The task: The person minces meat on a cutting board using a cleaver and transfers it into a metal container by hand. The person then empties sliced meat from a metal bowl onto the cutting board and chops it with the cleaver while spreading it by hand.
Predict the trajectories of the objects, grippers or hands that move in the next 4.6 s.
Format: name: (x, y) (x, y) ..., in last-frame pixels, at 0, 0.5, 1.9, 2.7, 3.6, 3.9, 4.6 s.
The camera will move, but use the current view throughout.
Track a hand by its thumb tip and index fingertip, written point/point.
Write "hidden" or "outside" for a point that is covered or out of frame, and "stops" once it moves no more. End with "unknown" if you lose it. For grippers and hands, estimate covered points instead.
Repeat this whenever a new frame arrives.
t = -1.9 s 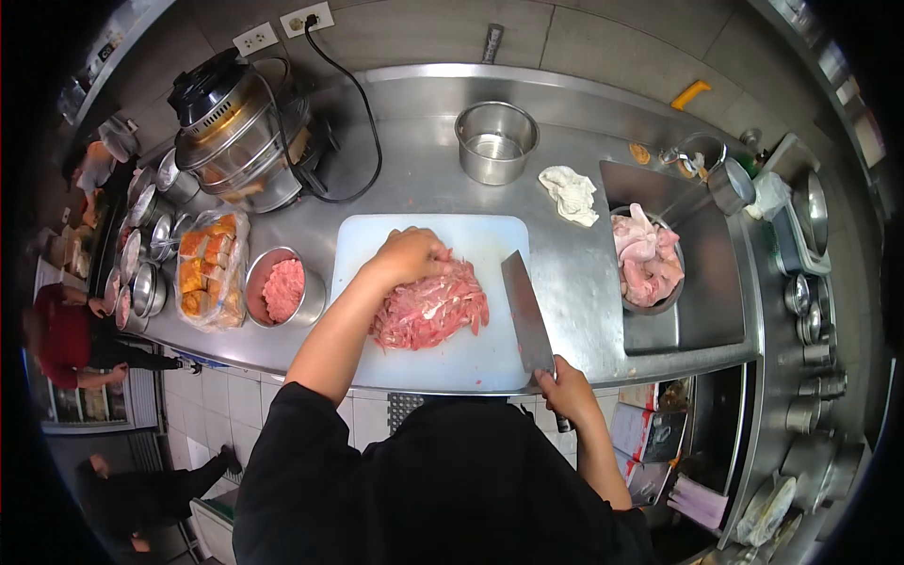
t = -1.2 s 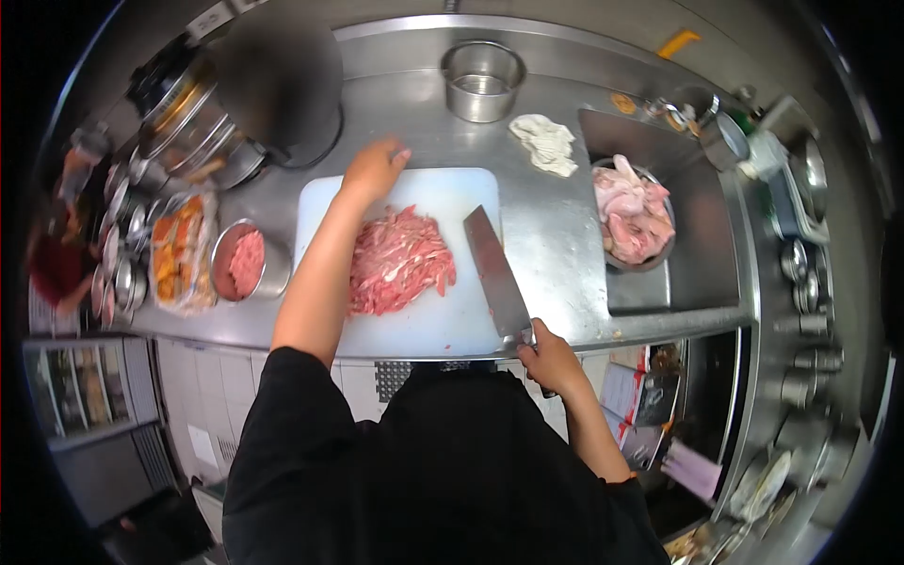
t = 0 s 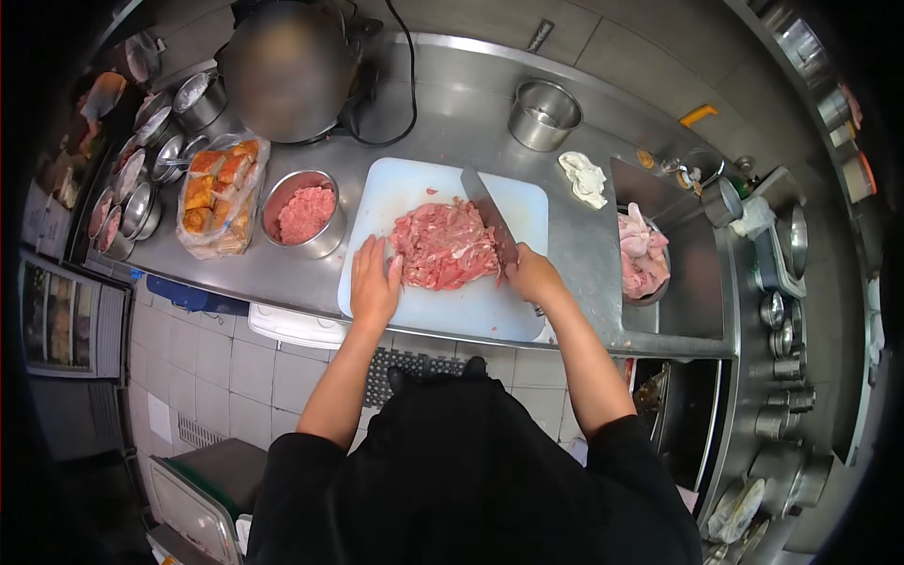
steel cleaver: (492, 222) (503, 189) (499, 230) (519, 204) (509, 229) (529, 219) (488, 228)
left hand: (397, 256)/(380, 236) (392, 260)/(379, 242) (394, 261)/(384, 247) (394, 261)/(384, 248) (424, 284)/(421, 273) (499, 294)/(504, 286) (415, 221)/(410, 220)
right hand: (511, 260)/(518, 250) (522, 247)/(527, 233) (519, 272)/(524, 267) (525, 263)/(531, 255) (520, 272)/(526, 264) (538, 273)/(541, 268) (504, 266)/(511, 259)

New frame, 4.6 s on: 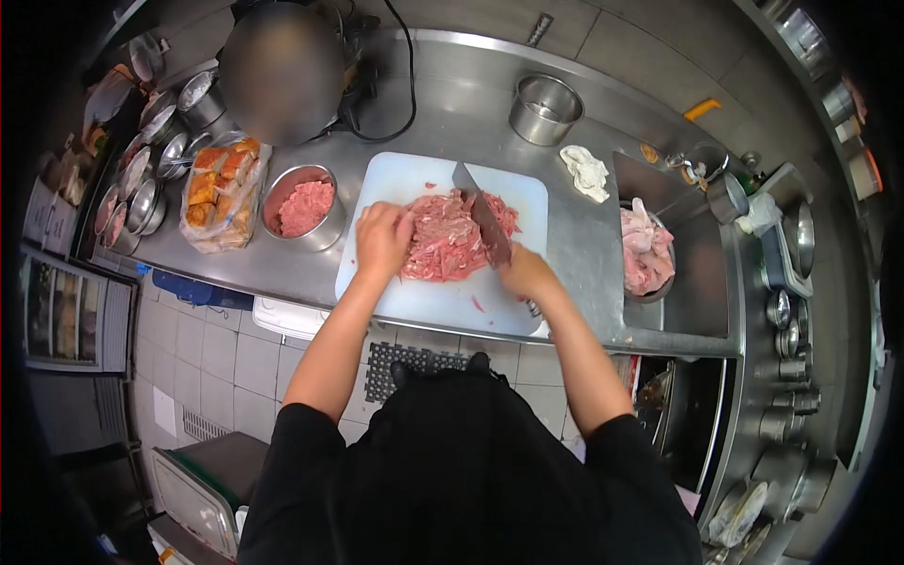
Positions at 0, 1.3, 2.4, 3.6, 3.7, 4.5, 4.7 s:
steel cleaver: (484, 220) (502, 223) (470, 211) (495, 218) (498, 220) (511, 222) (514, 204)
left hand: (410, 214)/(406, 213) (465, 194)/(466, 188) (372, 242)/(363, 228) stops
right hand: (500, 259)/(508, 252) (516, 272)/(519, 264) (496, 253)/(500, 239) (524, 250)/(530, 242) (521, 263)/(525, 256) (521, 260)/(528, 254) (520, 253)/(528, 247)

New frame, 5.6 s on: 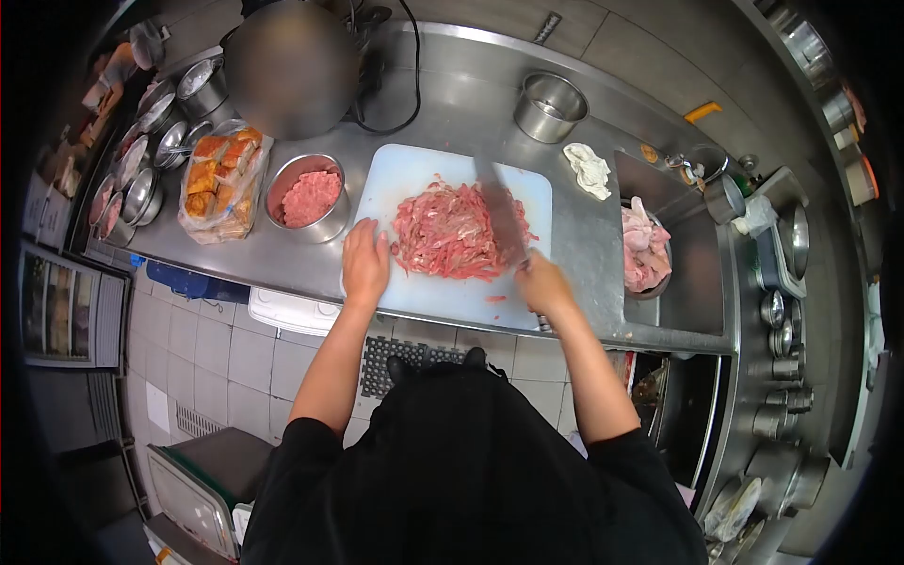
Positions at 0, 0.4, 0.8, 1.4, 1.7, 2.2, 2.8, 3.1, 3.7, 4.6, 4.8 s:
steel cleaver: (503, 218) (503, 217) (505, 193) (460, 201) (464, 200) (471, 198) (475, 206) (477, 202) (489, 202) (480, 201) (488, 134)
right hand: (519, 269)/(521, 260) (526, 258)/(528, 248) (516, 249)/(524, 241) (492, 242)/(494, 236) (497, 233)/(497, 220) (509, 239)/(508, 234) (509, 252)/(508, 243) (513, 243)/(513, 235) (525, 241)/(523, 236) (515, 241)/(517, 237) (507, 199)/(510, 191)

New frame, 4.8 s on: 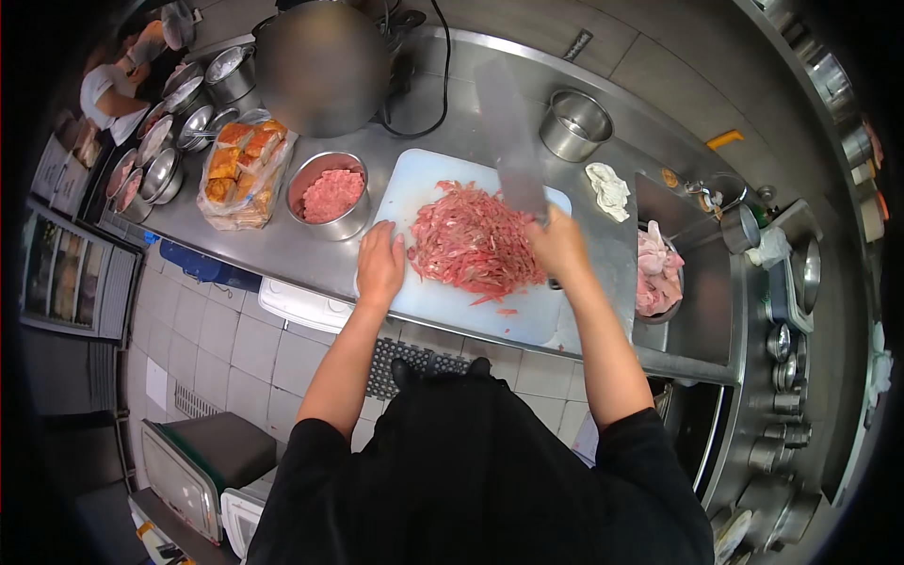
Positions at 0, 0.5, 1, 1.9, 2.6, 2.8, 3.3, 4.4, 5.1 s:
steel cleaver: (514, 148) (473, 218) (476, 206) (483, 209) (520, 202) (506, 219) (572, 244) (542, 245) (543, 225)
pile of sliced raw meat: (472, 242) (472, 242) (472, 242) (472, 242) (472, 242) (472, 242) (490, 244) (483, 242) (489, 225)
right hand: (527, 215)/(531, 206) (514, 262)/(512, 255) (515, 248)/(515, 242) (524, 253)/(523, 249) (539, 247)/(534, 246) (535, 267)/(537, 265) (576, 293)/(580, 289) (556, 295)/(562, 285) (558, 277)/(559, 268)

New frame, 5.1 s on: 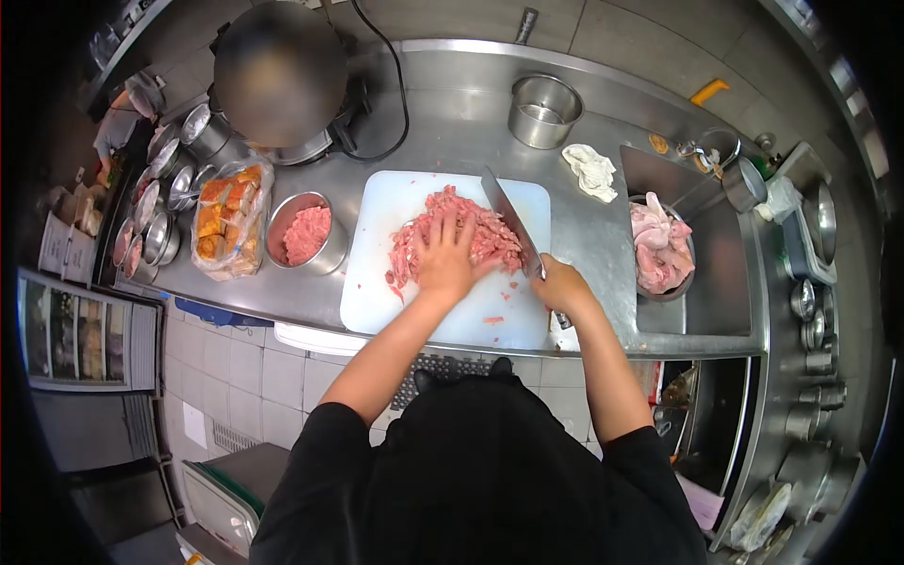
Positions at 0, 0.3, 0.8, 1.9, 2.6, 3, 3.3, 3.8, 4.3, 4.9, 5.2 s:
steel cleaver: (513, 226) (521, 225) (517, 211) (486, 207) (521, 214) (509, 241) (509, 243) (502, 205) (471, 237) (459, 185) (460, 224)
left hand: (491, 250)/(470, 205) (473, 215)/(461, 205) (469, 266)/(447, 215) (384, 274)/(375, 266) stops
right hand: (536, 278)/(538, 268) (540, 281)/(544, 269) (535, 271)/(545, 256) (514, 272)/(521, 248) (540, 270)/(547, 256) (525, 284)/(532, 280) (519, 288)/(529, 286) (510, 276)/(522, 265) (493, 280)/(503, 272) (486, 260)/(492, 246) (494, 270)/(499, 257)

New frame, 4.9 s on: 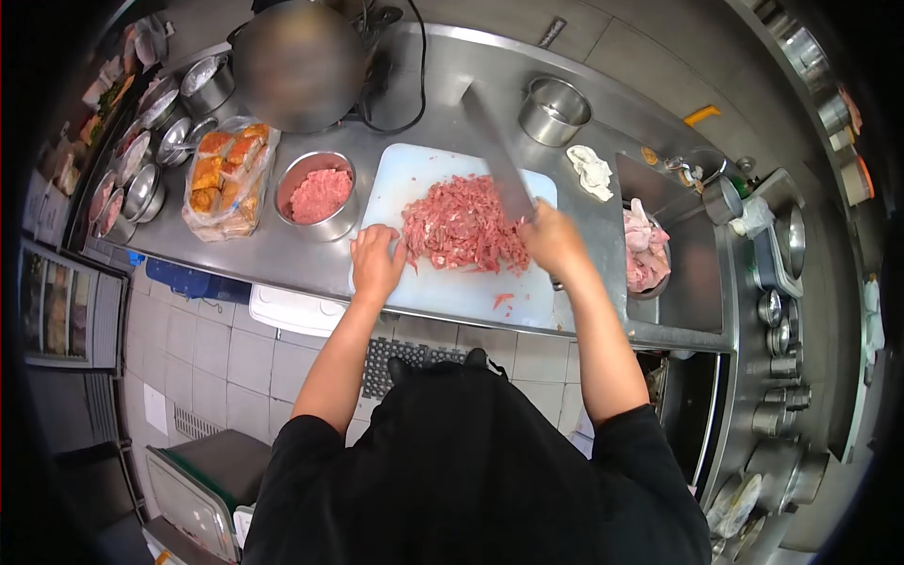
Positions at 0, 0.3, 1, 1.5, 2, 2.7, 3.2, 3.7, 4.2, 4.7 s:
steel cleaver: (500, 160) (490, 198) (514, 178) (488, 208) (478, 210) (487, 194) (490, 124) (471, 203) (469, 186) (476, 203)
right hand: (519, 231)/(521, 220) (521, 243)/(523, 232) (527, 246)/(528, 235) (514, 249)/(518, 239) (503, 254)/(508, 244) (518, 240)/(520, 232) (508, 206)/(514, 196) (499, 234)/(498, 222) (510, 236)/(508, 231) (513, 243)/(511, 235)

